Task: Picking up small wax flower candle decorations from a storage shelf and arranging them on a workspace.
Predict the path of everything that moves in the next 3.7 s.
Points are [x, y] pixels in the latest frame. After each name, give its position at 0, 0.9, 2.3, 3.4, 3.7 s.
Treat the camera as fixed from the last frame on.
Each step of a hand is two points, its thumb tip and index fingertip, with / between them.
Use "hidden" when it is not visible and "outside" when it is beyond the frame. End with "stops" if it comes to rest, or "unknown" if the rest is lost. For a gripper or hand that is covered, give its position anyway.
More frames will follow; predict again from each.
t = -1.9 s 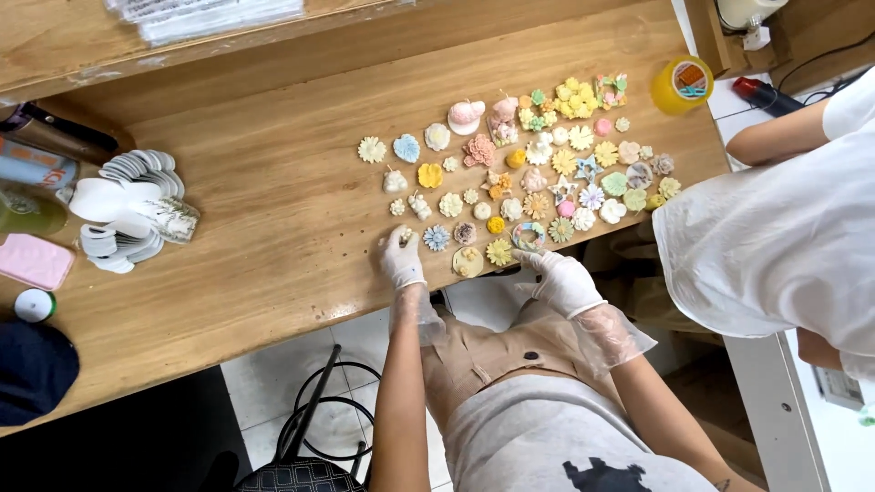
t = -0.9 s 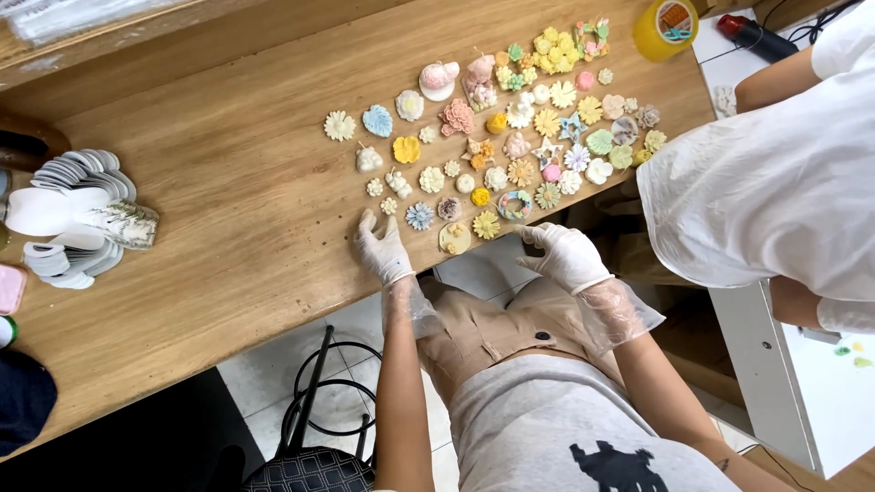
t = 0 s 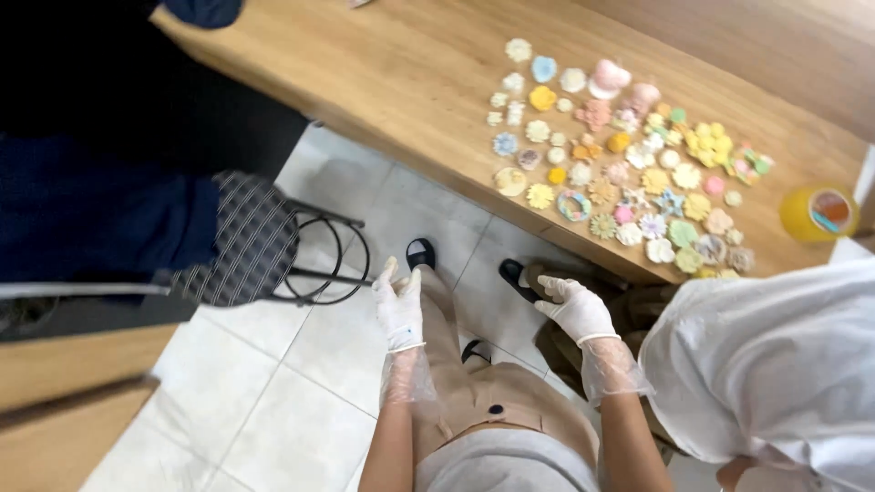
left hand: [419, 275]/[393, 259] outside outside outside outside
right hand: [539, 306]/[542, 278] outside/[201, 463] outside outside outside

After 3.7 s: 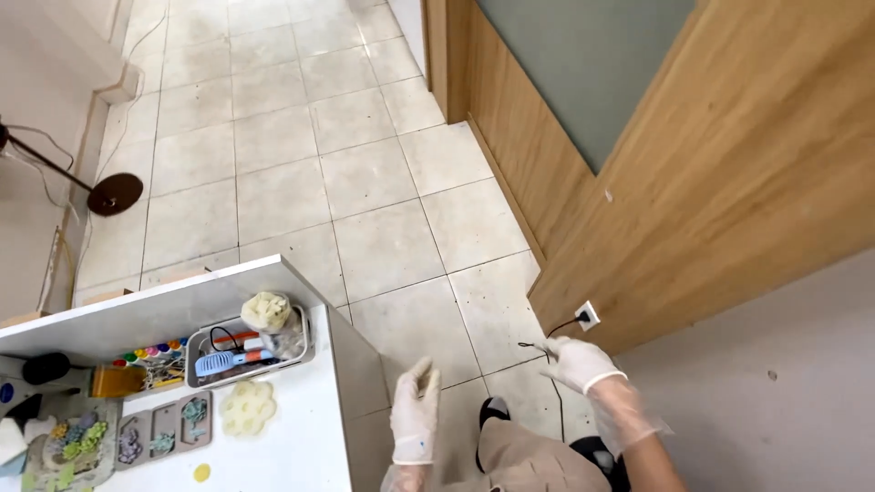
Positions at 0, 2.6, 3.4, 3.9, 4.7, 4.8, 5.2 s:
left hand: [441, 381]/[432, 367] [231, 40]/[233, 43] outside outside outside outside outside
right hand: [540, 375]/[540, 348] outside outside outside outside outside outside

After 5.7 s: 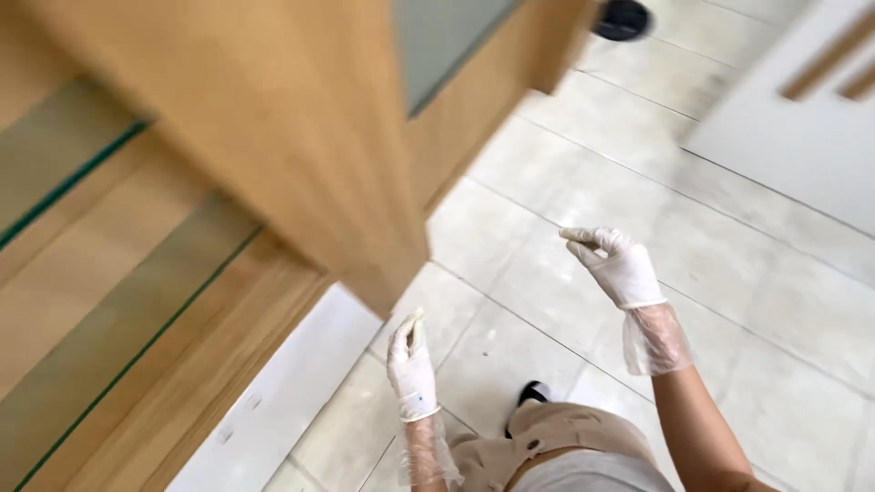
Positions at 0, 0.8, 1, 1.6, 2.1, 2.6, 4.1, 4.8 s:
left hand: [418, 327]/[416, 317] [560, 187]/[559, 183] [559, 133]/[559, 130] [588, 44]/[590, 41] outside outside outside outside
right hand: [568, 252]/[563, 236] [773, 197]/[773, 190] [757, 131]/[761, 126] [745, 51]/[748, 51] outside outside outside outside

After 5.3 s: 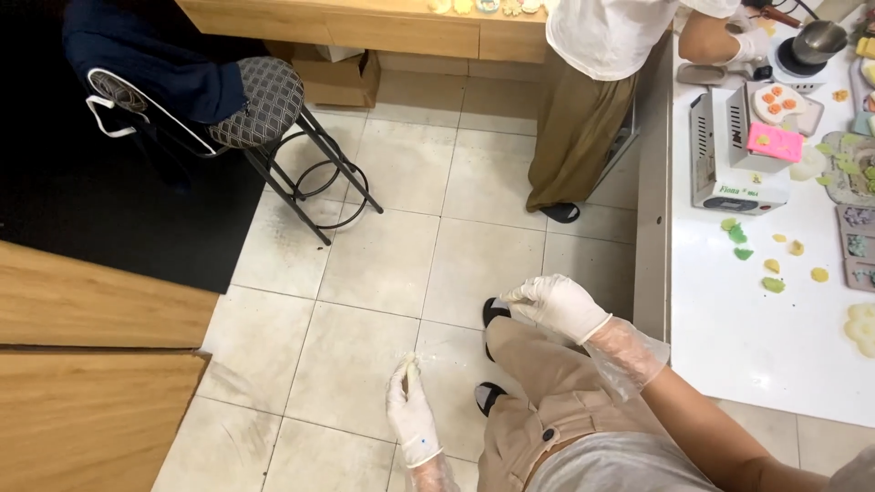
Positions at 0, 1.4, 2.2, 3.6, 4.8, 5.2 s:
left hand: [411, 368]/[410, 356] [399, 126]/[401, 123] outside outside outside outside
right hand: [515, 309]/[507, 301] [519, 101]/[512, 93] outside outside outside outside

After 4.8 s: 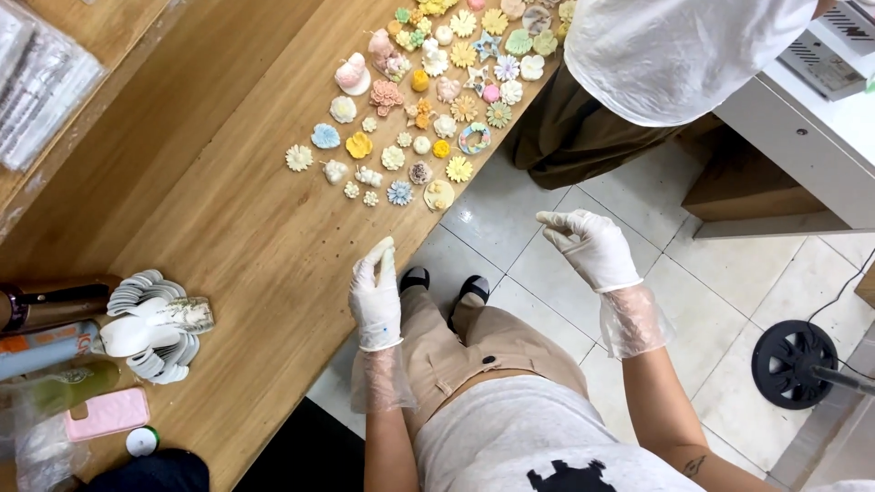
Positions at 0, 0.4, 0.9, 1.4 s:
left hand: [389, 254]/[387, 243] [365, 240]/[365, 229] [292, 231]/[295, 222] [305, 210]/[312, 200]
right hand: [544, 237]/[542, 218] [545, 241]/[544, 223] [494, 271]/[499, 255] [490, 296]/[496, 281]

